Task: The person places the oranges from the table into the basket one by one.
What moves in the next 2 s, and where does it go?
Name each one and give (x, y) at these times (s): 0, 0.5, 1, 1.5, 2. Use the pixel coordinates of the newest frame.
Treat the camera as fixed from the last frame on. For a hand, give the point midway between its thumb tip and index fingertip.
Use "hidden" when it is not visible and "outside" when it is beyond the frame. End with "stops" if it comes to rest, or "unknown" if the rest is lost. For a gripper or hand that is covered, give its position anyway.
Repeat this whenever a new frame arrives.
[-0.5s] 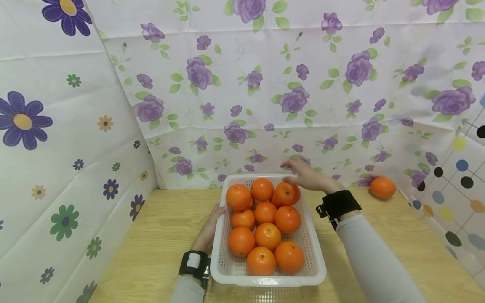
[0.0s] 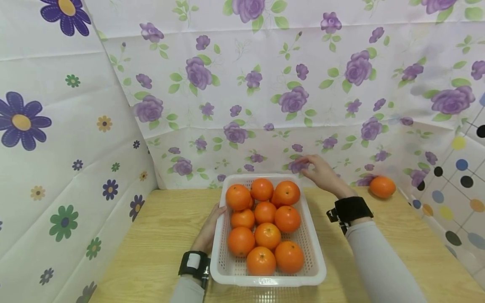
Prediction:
right hand: (295, 166) (322, 163) (346, 170) (361, 178) (369, 177)

